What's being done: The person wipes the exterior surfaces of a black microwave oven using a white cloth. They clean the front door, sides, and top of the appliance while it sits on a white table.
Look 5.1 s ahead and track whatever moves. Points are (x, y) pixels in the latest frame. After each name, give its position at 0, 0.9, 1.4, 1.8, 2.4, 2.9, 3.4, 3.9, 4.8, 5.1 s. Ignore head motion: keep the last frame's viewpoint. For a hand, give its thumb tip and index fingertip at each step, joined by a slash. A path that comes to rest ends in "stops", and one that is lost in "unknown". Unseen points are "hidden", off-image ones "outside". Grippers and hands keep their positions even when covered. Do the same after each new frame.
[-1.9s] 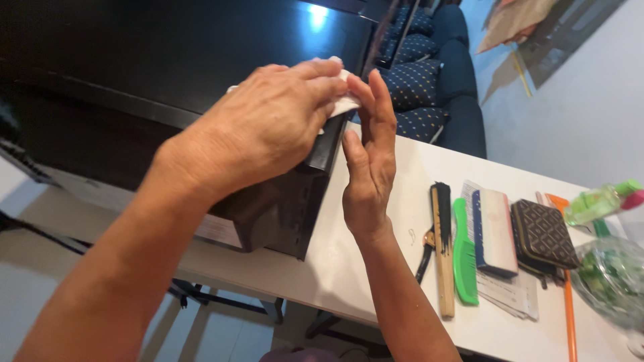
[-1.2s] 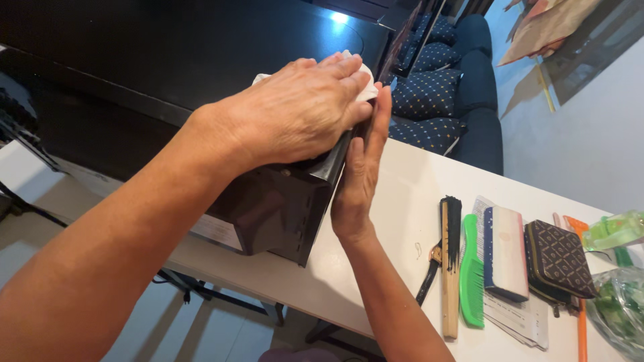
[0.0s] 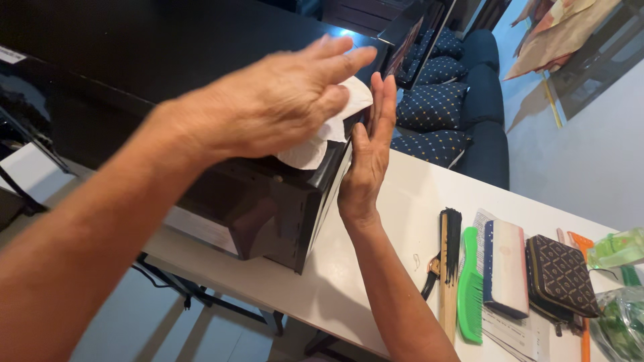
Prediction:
white cloth: (324, 121) (353, 88) (358, 65) (361, 58) (350, 75) (342, 87) (338, 92) (335, 104) (323, 120) (310, 134)
left hand: (342, 92)/(355, 52) (371, 96)/(383, 72) (381, 67)/(383, 50) (375, 68)/(378, 60) (371, 82)/(371, 59) (358, 96)/(368, 66) (365, 100)/(369, 67) (352, 117)/(352, 108) (343, 127)/(350, 90) (337, 144)/(341, 102)
right hand: (358, 127)/(392, 81) (374, 104)/(392, 71) (372, 102)/(393, 68) (373, 101)/(392, 70) (372, 101)/(390, 67) (375, 101)/(387, 67) (373, 103)/(387, 67) (366, 101)/(381, 62) (359, 106)/(363, 62) (360, 100)/(357, 58)

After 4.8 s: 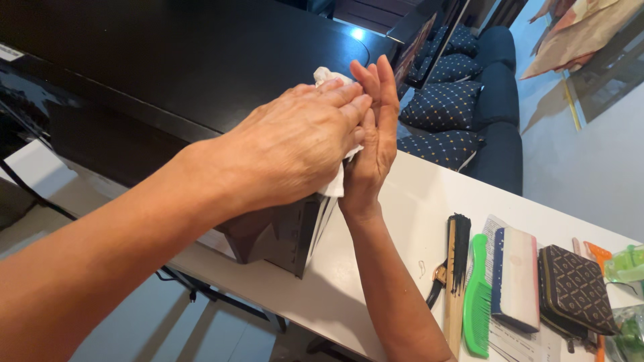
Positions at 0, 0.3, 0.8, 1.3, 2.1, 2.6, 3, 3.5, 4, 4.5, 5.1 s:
white cloth: (330, 131) (315, 148) (309, 167) (287, 147) (247, 140) (244, 130) (271, 115) (280, 125) (279, 120) (234, 98) (257, 93)
left hand: (351, 139)/(360, 98) (343, 160)/(350, 114) (336, 180)/(341, 143) (301, 166)/(312, 131) (268, 132)/(275, 101) (271, 132)/(269, 88) (289, 113)/(297, 84) (304, 129)/(308, 94) (304, 122)/(306, 93) (249, 99)/(252, 90) (274, 94)/(280, 81)
right hand: (369, 119)/(375, 69) (371, 112)/(368, 64) (364, 120)/(350, 70) (335, 153)/(322, 86) (321, 147)/(309, 102) (319, 152)/(309, 99) (340, 141)/(337, 85) (333, 136)/(322, 86) (322, 142)/(325, 74) (328, 116)/(343, 40) (300, 108)/(310, 43)

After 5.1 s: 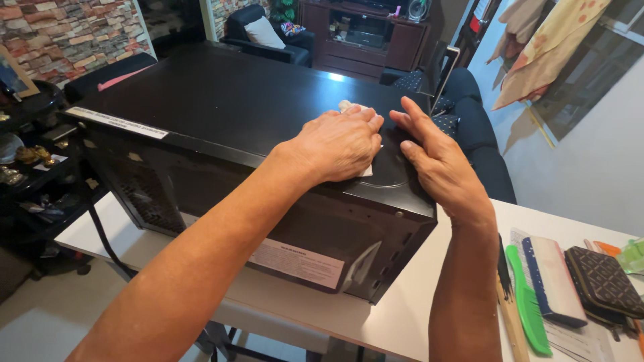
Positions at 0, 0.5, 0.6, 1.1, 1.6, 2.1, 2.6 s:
white cloth: (357, 139) (367, 130) (370, 124) (370, 114) (367, 123) (371, 113) (367, 116)
left hand: (378, 138)/(371, 128) (386, 139)/(382, 124) (389, 133)/(386, 118) (392, 121)/(382, 110) (381, 137)/(389, 116) (381, 134)/(387, 126) (377, 136)/(384, 130)
right hand: (403, 146)/(404, 98) (408, 146)/(407, 99) (408, 144)/(409, 98) (399, 143)/(406, 92) (383, 126)/(390, 75) (382, 131)/(386, 80) (377, 132)/(383, 79)

